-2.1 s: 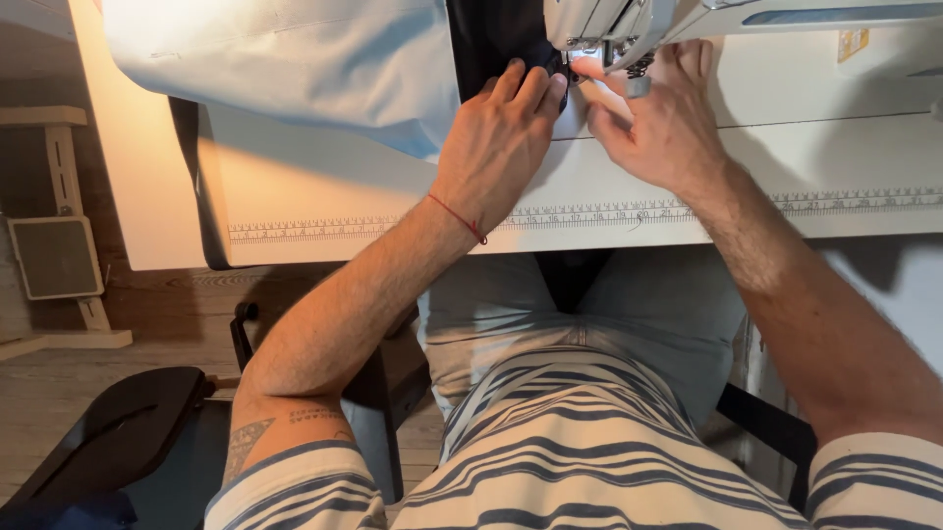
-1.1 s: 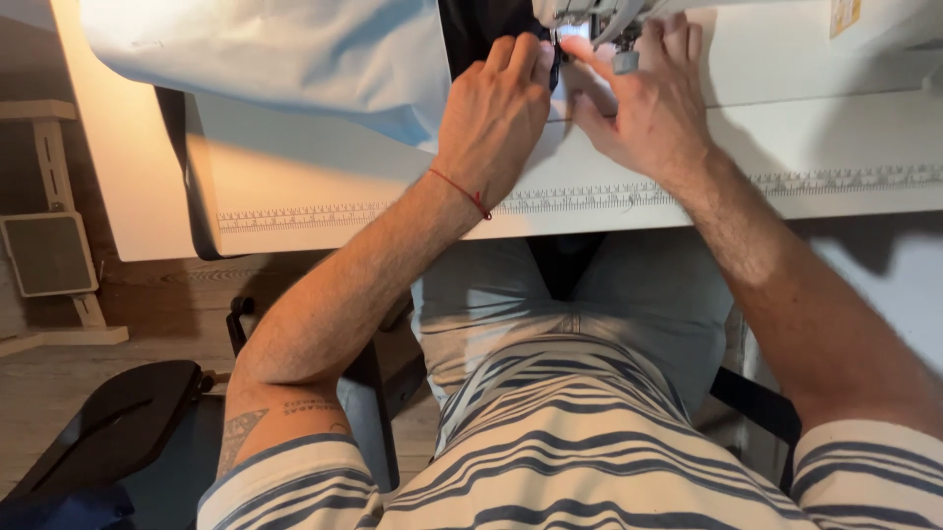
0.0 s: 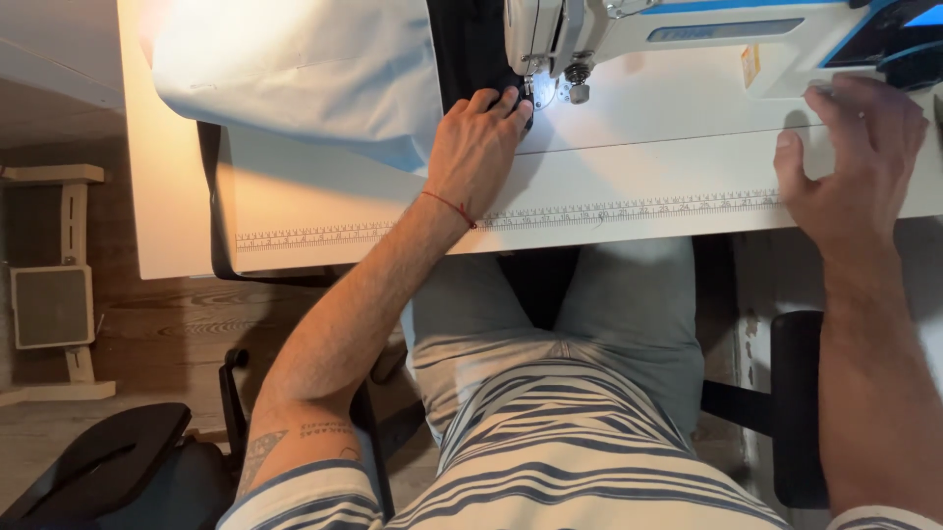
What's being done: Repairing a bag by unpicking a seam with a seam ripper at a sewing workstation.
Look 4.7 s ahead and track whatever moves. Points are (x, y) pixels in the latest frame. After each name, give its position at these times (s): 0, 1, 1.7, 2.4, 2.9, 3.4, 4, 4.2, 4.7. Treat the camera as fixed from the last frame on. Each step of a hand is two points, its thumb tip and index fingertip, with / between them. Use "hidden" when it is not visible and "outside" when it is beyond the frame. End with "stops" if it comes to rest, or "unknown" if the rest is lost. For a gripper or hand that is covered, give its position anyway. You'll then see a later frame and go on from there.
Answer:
left hand: (514, 131)/(517, 103) (516, 131)/(518, 101) (510, 136)/(516, 102) (517, 129)/(517, 111) (516, 119)/(512, 94) (505, 114)/(510, 95) (517, 125)/(512, 103) (514, 120)/(512, 99) (511, 116)/(513, 99)
right hand: (805, 150)/(816, 118) (777, 178)/(838, 113) (775, 185)/(838, 122) (785, 178)/(828, 119) (783, 187)/(842, 125) (791, 189)/(825, 135) (792, 184)/(836, 126) (787, 187)/(845, 124) (804, 178)/(825, 127)

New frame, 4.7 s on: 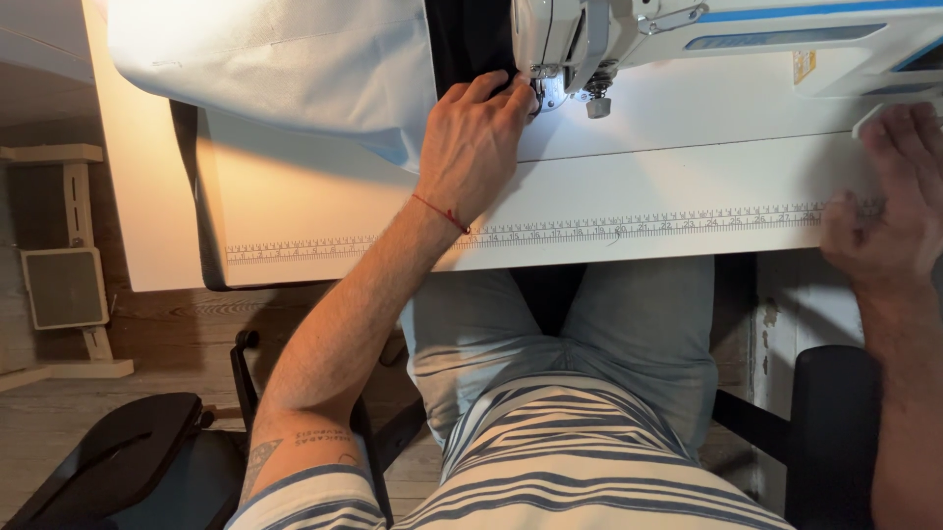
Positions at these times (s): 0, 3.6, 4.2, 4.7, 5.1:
pink, light blue and black fabric bag: (324, 66) (348, 66) (346, 59) (259, 110) (235, 140)
black-handled scissors: hidden outside outside (827, 297) (651, 420)
left hand: (514, 113)/(517, 94) (465, 176)/(474, 164) (475, 165)/(476, 157) (463, 193)/(466, 168) (461, 197)/(454, 179)
right hand: (842, 184)/(870, 126) outside outside unknown

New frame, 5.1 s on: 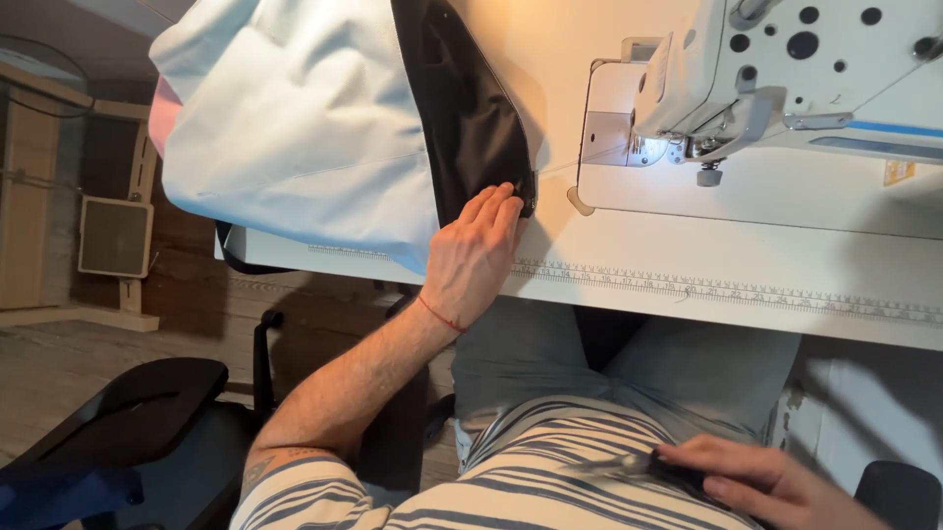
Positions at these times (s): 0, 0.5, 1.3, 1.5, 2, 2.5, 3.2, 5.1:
pink, light blue and black fabric bag: (346, 135) (335, 134) (319, 130) (319, 130) (321, 127) (298, 112) (298, 112) hidden
black-handled scissors: (656, 470) (583, 295) (520, 237) (519, 235) (536, 248) (778, 251) (736, 159) (736, 159)
left hand: (514, 219)/(511, 201) (509, 224)/(512, 200) (511, 230)/(507, 205) (514, 231)/(508, 205) (514, 227)/(512, 205) (553, 227)/(542, 197) (550, 278)/(543, 249) (188, 243)/(79, 264)
right hand: (715, 475)/(677, 446) (586, 312)/(580, 336) (535, 260)/(545, 293) (535, 256)/(546, 290) (548, 276)/(558, 303) (762, 309)/(829, 254) (627, 119)/(644, 110) unknown

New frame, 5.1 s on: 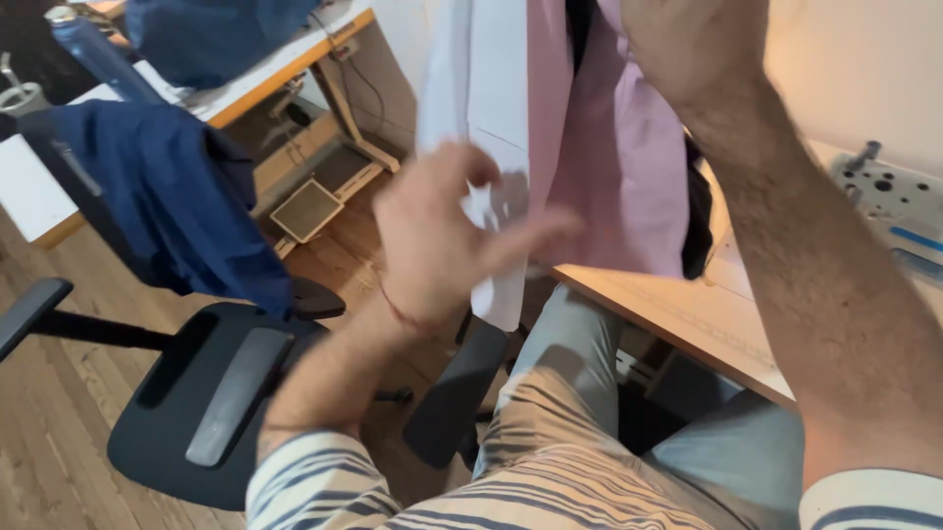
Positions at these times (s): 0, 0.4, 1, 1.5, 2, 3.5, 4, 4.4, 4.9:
pink, light blue and black fabric bag: hidden (524, 189) (602, 297) (638, 317) (657, 371) (780, 379) (799, 371) (803, 359) (640, 226)
left hand: (535, 178)/(476, 154) (346, 91)/(334, 105) (583, 257)/(563, 228) (572, 252)/(555, 240) (683, 262)/(677, 222) (657, 199)/(640, 174) (710, 201)/(708, 189) (691, 168)/(679, 164) unknown

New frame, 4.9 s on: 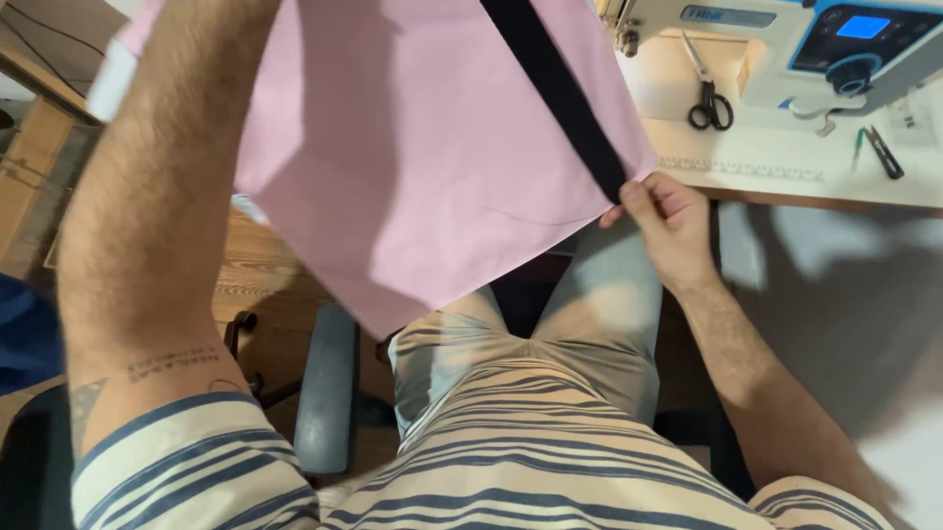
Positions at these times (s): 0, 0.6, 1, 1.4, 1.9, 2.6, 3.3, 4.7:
pink, light blue and black fabric bag: (435, 132) (452, 180) (486, 200) (488, 199) (493, 205) (450, 202) (432, 181) (420, 189)
green seam ripper: (859, 144) (859, 144) (859, 144) (859, 144) (859, 144) (859, 144) (859, 144) (793, 175)
right hand: (634, 185)/(626, 200) (613, 211)/(627, 218) (624, 245)/(620, 249) (605, 269)/(611, 245) (625, 240)/(623, 250) (609, 210)/(605, 210) (583, 274)/(584, 231) (829, 195)/(835, 194)

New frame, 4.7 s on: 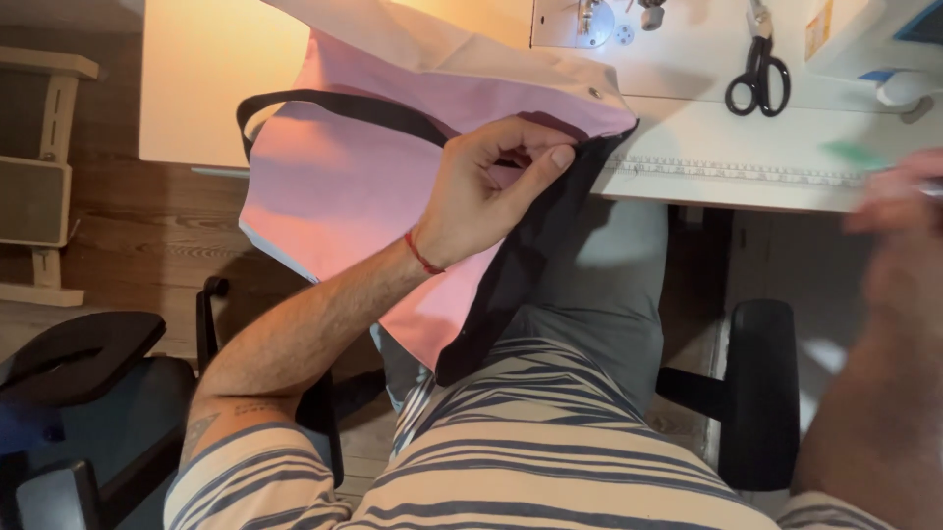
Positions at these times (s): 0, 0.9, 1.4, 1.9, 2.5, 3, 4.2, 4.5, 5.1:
pink, light blue and black fabric bag: (413, 169) (428, 156) (428, 156) (428, 156) (416, 150) (411, 152) (405, 154) (408, 149) (411, 146)
green seam ripper: (862, 158) (605, 268) (658, 200) (626, 210) (638, 172) (648, 144) (806, 144) (765, 213) (669, 232)
clear seam ripper cap: hidden (586, 264) (617, 200) (591, 204) hidden hidden hidden hidden hidden
left hand: (562, 159)/(565, 148) (571, 300)/(580, 265) (565, 241)/(566, 215) (561, 248)/(561, 224) (547, 140)/(560, 116) (596, 199)/(606, 181) (571, 237)/(548, 232) (562, 249)/(559, 240) (562, 244)/(570, 235)
right hand: (889, 173)/(896, 173) (593, 284)/(593, 291) (644, 210)/(622, 201) (641, 219)/(607, 205) (704, 129)/(675, 147) (623, 126)/(620, 149) (763, 184)/(748, 147) (758, 225)/(778, 166) (687, 239)/(735, 236)

